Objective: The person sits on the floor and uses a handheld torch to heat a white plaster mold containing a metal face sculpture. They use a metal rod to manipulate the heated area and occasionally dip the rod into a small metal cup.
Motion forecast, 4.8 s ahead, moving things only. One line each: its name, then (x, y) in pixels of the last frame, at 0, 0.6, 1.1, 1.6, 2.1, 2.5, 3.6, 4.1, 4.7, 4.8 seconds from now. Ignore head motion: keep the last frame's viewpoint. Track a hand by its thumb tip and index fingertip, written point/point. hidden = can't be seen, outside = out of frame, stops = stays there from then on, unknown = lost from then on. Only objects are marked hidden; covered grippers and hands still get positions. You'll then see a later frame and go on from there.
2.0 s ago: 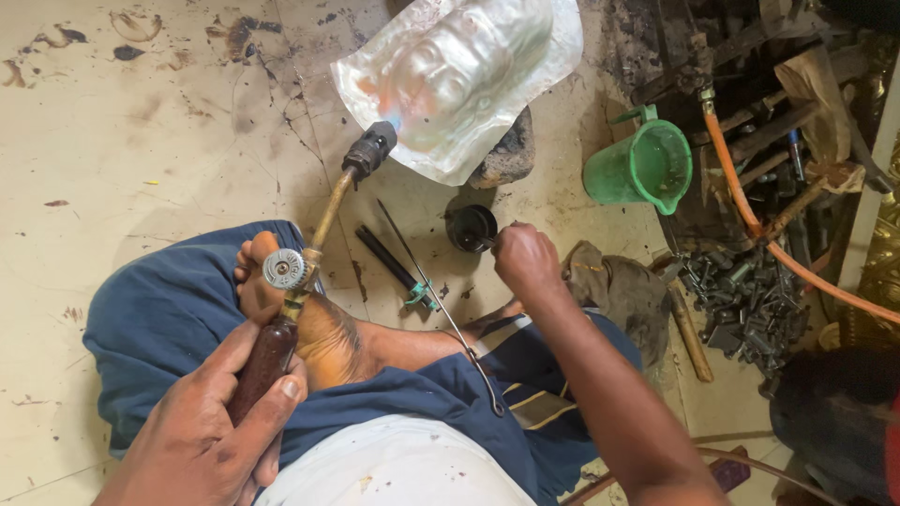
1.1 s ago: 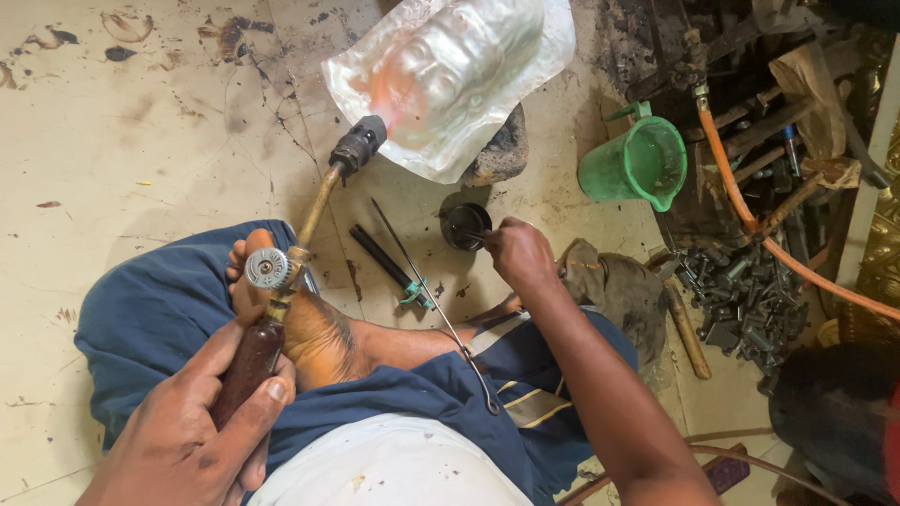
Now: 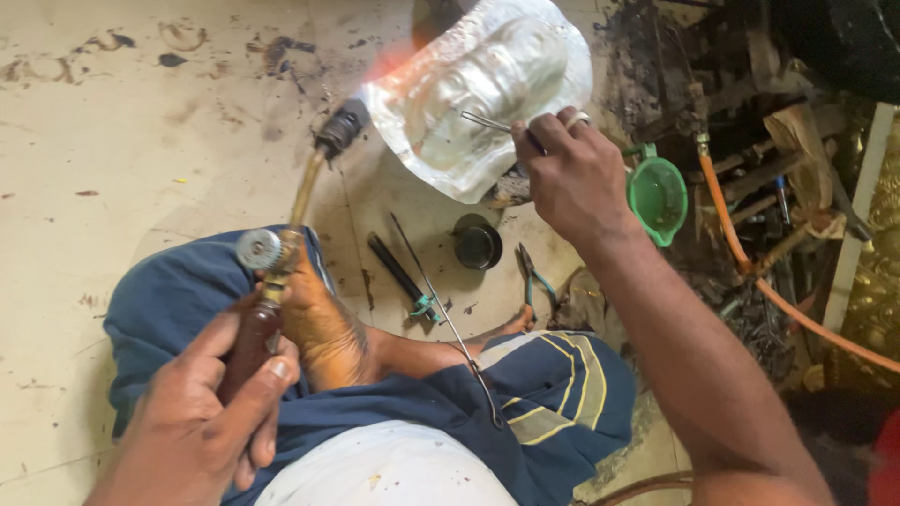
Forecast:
brass gas torch with brown handle: (280, 267) (283, 266) (286, 265) (323, 279) (332, 284) (285, 265) (277, 256) (290, 261) stops
metal tweezers: (501, 126) (478, 126) (475, 128) (516, 139) (542, 210) (458, 153) (448, 133) (440, 133) stops
left hand: (288, 366)/(282, 310) (294, 361)/(292, 304) (299, 358)/(294, 308) (320, 369)/(300, 321) (336, 372)/(325, 324) (294, 358)/(297, 312) (285, 347)/(287, 299) (294, 353)/(296, 314) (299, 356)/(302, 301) (299, 353)/(305, 314)
right hand: (532, 150)/(518, 125) (501, 143)/(504, 131) (501, 150)/(503, 134) (530, 150)/(522, 135) (557, 231)/(563, 214) (475, 176)/(474, 162) (461, 143)/(462, 137) (451, 141)/(453, 139) (451, 149)/(453, 149) (446, 151)/(450, 150)

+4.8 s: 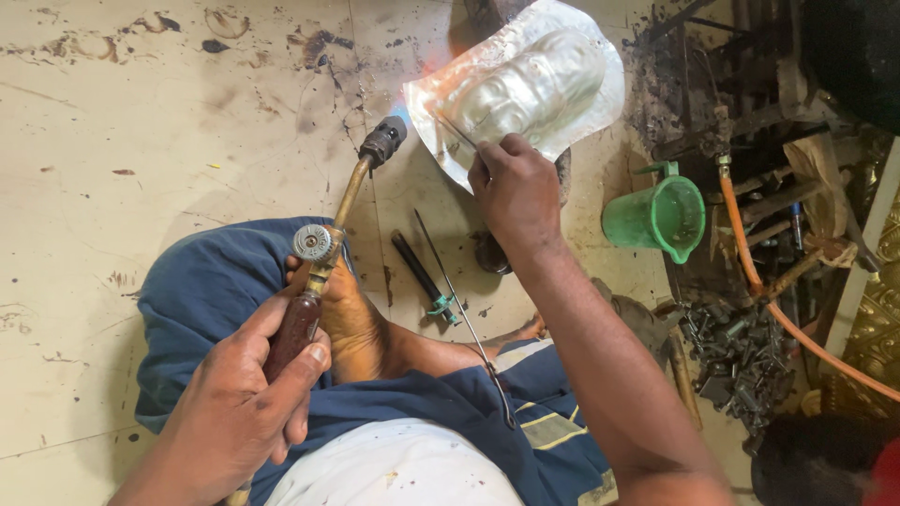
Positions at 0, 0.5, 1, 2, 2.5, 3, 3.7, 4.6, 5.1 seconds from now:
brass gas torch with brown handle: (323, 260) (329, 265) (325, 264) (325, 266) (348, 281) (343, 279) (348, 281) stops
metal tweezers: (470, 142) (468, 143) (458, 145) (459, 146) (478, 176) (487, 175) (491, 160) (492, 153) (588, 185)
left hand: (325, 349)/(329, 310) (329, 350)/(326, 342) (330, 348)/(327, 340) (327, 351)/(328, 339) (350, 361)/(337, 351) (342, 366)/(338, 349) (348, 366)/(337, 354) (349, 365)/(340, 352) (348, 373)/(338, 347)
right hand: (477, 158)/(481, 157) (476, 161)/(481, 163) (462, 170)/(474, 172) (469, 170)/(474, 167) (517, 217)/(505, 185) (528, 212)/(507, 179) (527, 196)/(520, 164) (526, 177)/(516, 152) (598, 194)/(598, 176)

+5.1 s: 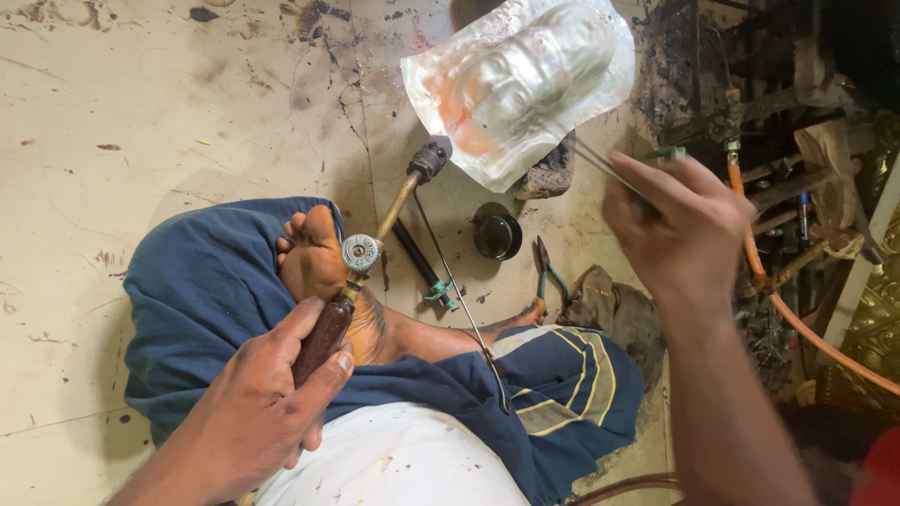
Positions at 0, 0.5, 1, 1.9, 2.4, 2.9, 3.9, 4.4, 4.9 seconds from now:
brass gas torch with brown handle: (359, 270) (337, 275) (343, 257) (343, 267) stops
metal tweezers: (613, 173) (596, 289) (586, 271) stops
long thin metal rod: (464, 302) (464, 302) (472, 293) (571, 250) (557, 232) (550, 233) (549, 228) (554, 218) (550, 227)
left hand: (355, 362)/(344, 334) (332, 367)/(323, 313) (330, 356)/(334, 313) (317, 364)/(338, 308) (311, 359)/(325, 333) (320, 361)/(332, 337) (319, 364)/(339, 314) (323, 363)/(342, 311) (321, 361)/(336, 329)
right hand: (617, 182)/(618, 164) (601, 308)/(606, 297) (466, 309)/(475, 295) (587, 308)/(591, 288) (576, 281)/(578, 265) (568, 281)/(571, 265) (566, 274)/(568, 259) (575, 277)/(579, 259) (569, 280)/(572, 265)

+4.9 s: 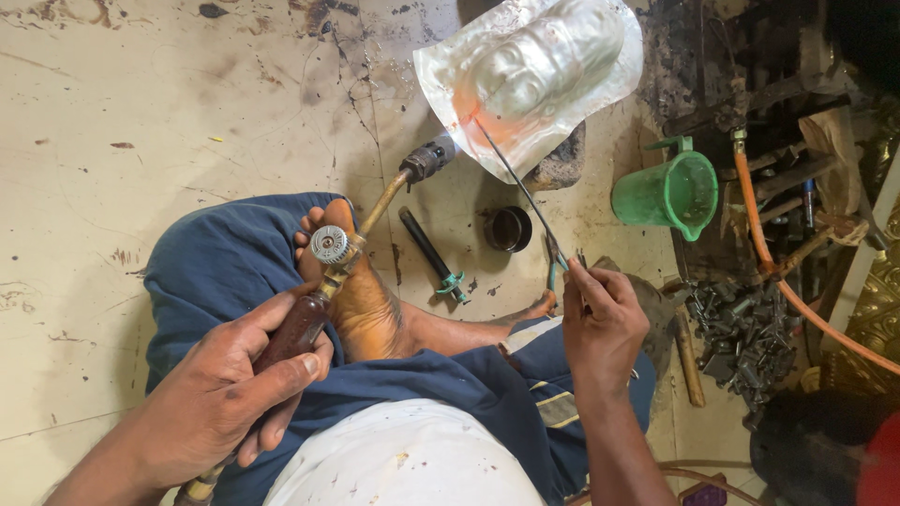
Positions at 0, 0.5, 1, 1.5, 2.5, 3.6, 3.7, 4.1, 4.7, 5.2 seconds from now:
right hand: (571, 276)/(574, 261) (569, 276)/(571, 260) (567, 275)/(571, 258) (567, 274)/(572, 259) (568, 274)/(572, 257) (591, 278)/(592, 257) stops

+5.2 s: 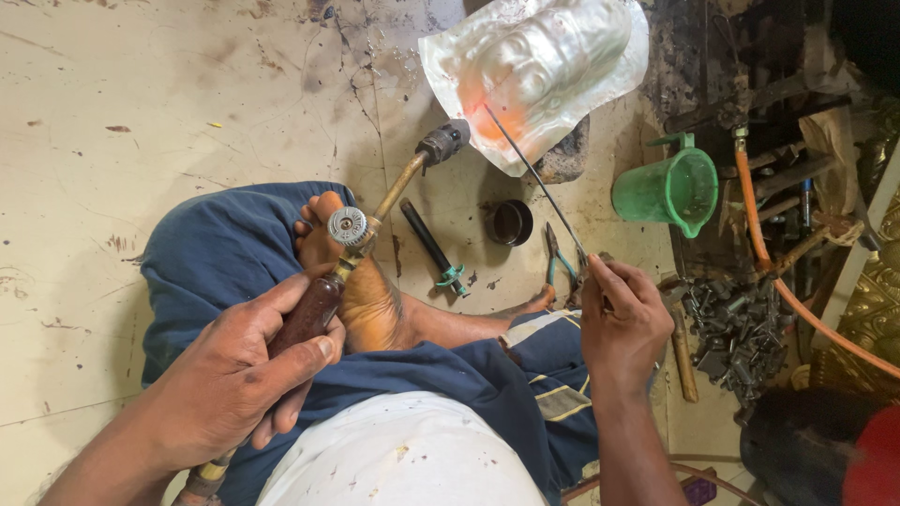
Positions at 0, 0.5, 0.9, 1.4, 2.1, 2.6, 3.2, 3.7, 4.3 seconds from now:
brass gas torch with brown handle: (353, 249) (353, 248) (352, 248) (352, 248) (348, 251) (347, 252) (330, 245) (342, 248) (342, 252)
left hand: (334, 342)/(347, 308) (334, 344)/(344, 315) (334, 343)/(344, 316) (333, 343)/(342, 322) (328, 345)/(337, 324) (328, 346)/(341, 312) (315, 345)/(320, 325) (324, 348)/(337, 311) (323, 350)/(334, 315)

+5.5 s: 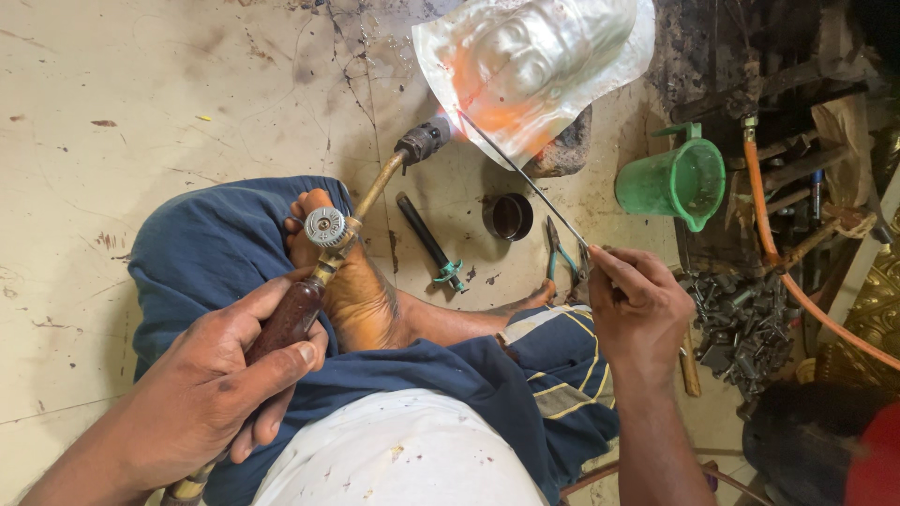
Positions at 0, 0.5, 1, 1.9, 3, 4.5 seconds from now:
brass gas torch with brown handle: (335, 249) (300, 235) (324, 259) (332, 259) (264, 218) (332, 251)
left hand: (314, 352)/(327, 316) (291, 340)/(294, 319) (307, 361)/(305, 299) (320, 357)/(324, 303) (249, 336)/(258, 311) (313, 353)/(325, 305)

